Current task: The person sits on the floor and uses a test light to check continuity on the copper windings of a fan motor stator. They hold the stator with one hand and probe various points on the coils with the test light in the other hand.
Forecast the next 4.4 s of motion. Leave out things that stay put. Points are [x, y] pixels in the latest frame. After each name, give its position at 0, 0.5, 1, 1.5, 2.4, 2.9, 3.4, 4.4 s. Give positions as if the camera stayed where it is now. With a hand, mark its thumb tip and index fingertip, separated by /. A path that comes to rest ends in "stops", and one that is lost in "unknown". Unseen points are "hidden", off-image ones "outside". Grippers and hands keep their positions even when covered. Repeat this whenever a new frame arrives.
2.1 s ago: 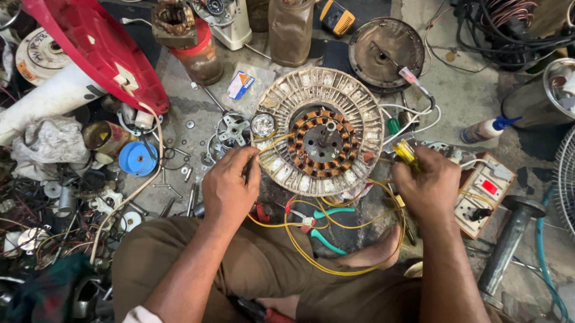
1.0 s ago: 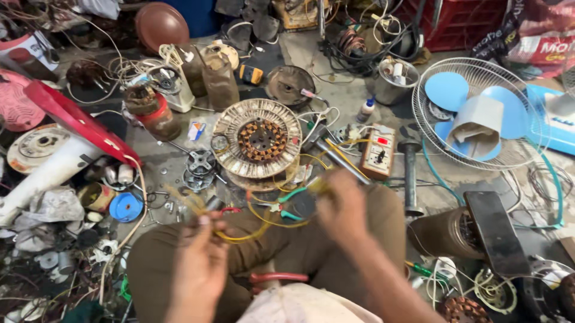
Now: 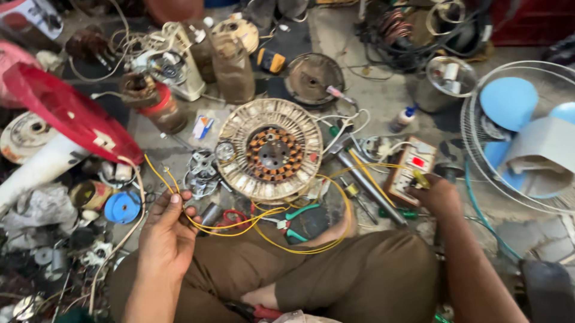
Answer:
yellow-handled tester screwdriver: [420, 181] [451, 204] [347, 146] stops
yellow test lead wires: [252, 225] [259, 235] [267, 235] stops
left hand: [175, 199]/[173, 196] [151, 196]/[137, 188] [282, 201]/[258, 138] [281, 209]/[262, 147] stops
right hand: [398, 186]/[416, 172] [432, 209]/[447, 214] [336, 142]/[331, 144] [328, 147]/[326, 147] stops

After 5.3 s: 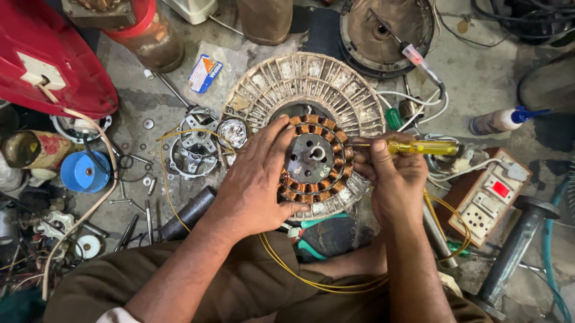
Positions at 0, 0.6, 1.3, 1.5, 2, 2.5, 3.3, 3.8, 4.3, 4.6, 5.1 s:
yellow-handled tester screwdriver: [407, 147] [409, 147] [411, 150] [408, 150] [409, 151] [410, 150] [406, 161] [407, 161] [407, 161] [410, 159] [410, 150]
right hand: [380, 142]/[382, 139] [384, 144]/[384, 139] [390, 147]/[389, 142] [386, 147]/[386, 144] [386, 147]/[387, 143] [387, 146]/[387, 143] [381, 159]/[384, 154] [384, 159]/[386, 154] [384, 159]/[385, 154] [388, 154]/[389, 150] [387, 146]/[390, 142]

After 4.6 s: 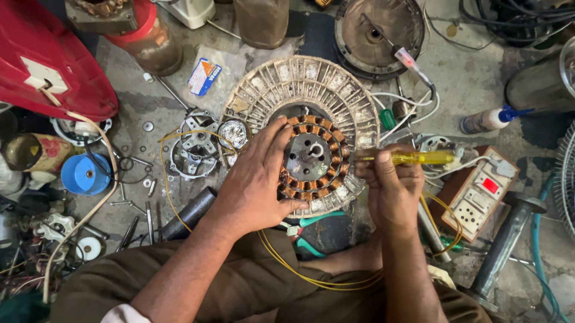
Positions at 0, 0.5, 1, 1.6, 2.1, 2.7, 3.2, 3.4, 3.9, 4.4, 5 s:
yellow-handled tester screwdriver: [403, 158] [403, 150] [408, 145] [404, 148] [372, 235] [326, 302] [391, 264] [397, 269] [358, 217] [272, 178] [275, 169]
small round metal tin: [233, 134] [233, 134] [233, 134] [233, 134] [233, 134] [233, 134] [233, 134] [233, 127] [240, 125] [246, 126] [246, 126]
left hand: [304, 208]/[286, 125] [306, 203]/[288, 123] [308, 199]/[291, 119] [304, 205]/[288, 123] [313, 252]/[319, 211] outside/[295, 309] [254, 126]/[224, 85] [257, 136]/[229, 88] [250, 114]/[240, 101] [225, 100]/[217, 97] [242, 114]/[232, 110]
right hand: [382, 153]/[383, 150] [381, 146]/[384, 142] [383, 140]/[384, 135] [382, 145]/[383, 142] [345, 238]/[348, 224] [324, 294]/[328, 287] [411, 267]/[384, 235] [384, 272]/[386, 251] [331, 211]/[334, 201] [264, 163]/[257, 144] [281, 178]/[263, 144]

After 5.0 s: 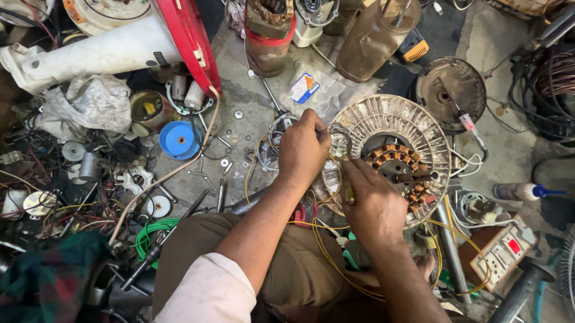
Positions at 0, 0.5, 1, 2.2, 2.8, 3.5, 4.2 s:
yellow-handled tester screwdriver: [348, 187] [393, 190] [346, 185] [366, 203] [383, 198] [389, 199] [392, 216]
small round metal tin: [337, 144] [337, 142] [336, 144] [346, 160] [346, 160] [346, 160] hidden
left hand: [325, 132]/[319, 127] [325, 131]/[318, 126] [319, 123]/[310, 120] [333, 130]/[325, 123] [334, 150]/[335, 140] [342, 155]/[349, 141] [347, 169]/[346, 164]
right hand: [348, 195]/[345, 162] [388, 189]/[396, 178] [339, 186]/[346, 166] [359, 200]/[366, 181] [375, 193]/[377, 179] [389, 196]/[384, 183] [392, 219]/[387, 203]

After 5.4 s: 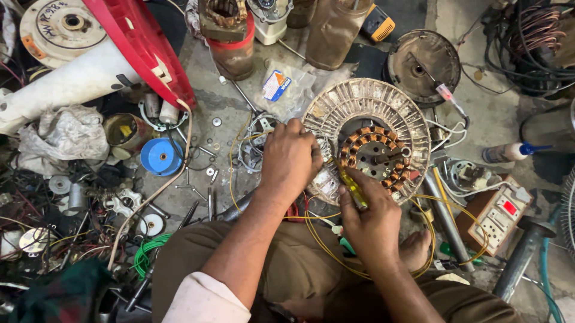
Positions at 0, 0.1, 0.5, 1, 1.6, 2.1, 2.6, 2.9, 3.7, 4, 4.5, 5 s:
yellow-handled tester screwdriver: [350, 184] [346, 182] [343, 181] [334, 172] [330, 173] [380, 179] [448, 213] [437, 211] [447, 191] [450, 186] [429, 197] [422, 193]
small round metal tin: [322, 149] [322, 149] [316, 147] [313, 137] stops
left hand: [315, 155]/[312, 149] [314, 153]/[310, 148] [307, 142]/[304, 132] [294, 127]/[301, 121] [296, 127]/[303, 123] [302, 135]/[304, 123] [317, 134]/[302, 112] [364, 193]/[356, 140] [352, 210]/[352, 142] stops
right hand: [344, 188]/[350, 169] [340, 189]/[346, 168] [339, 186]/[343, 164] [331, 180]/[335, 159] [328, 181]/[329, 157] [394, 198]/[389, 174] [442, 220]/[450, 202] [429, 211]/[437, 197] [446, 195]/[448, 181] [463, 199]/[463, 183] [431, 206]/[428, 182] [425, 202]/[423, 179]

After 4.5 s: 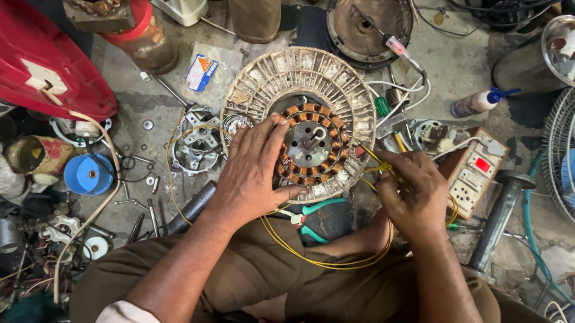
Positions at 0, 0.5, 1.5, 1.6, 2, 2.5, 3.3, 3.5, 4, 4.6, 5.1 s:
yellow-handled tester screwdriver: [385, 168] [377, 164] [373, 166] [374, 165] [373, 162] [372, 161] [372, 175] [370, 175] [373, 181] [377, 181] [379, 169]
right hand: [388, 177]/[382, 152] [381, 174]/[375, 148] [388, 174]/[369, 149] [388, 171]/[370, 149] [388, 171]/[371, 147] [389, 169]/[370, 146] [381, 180]/[369, 159] [379, 180]/[368, 160] [371, 190]/[367, 164] [373, 189]/[368, 164] [370, 172]/[366, 147]

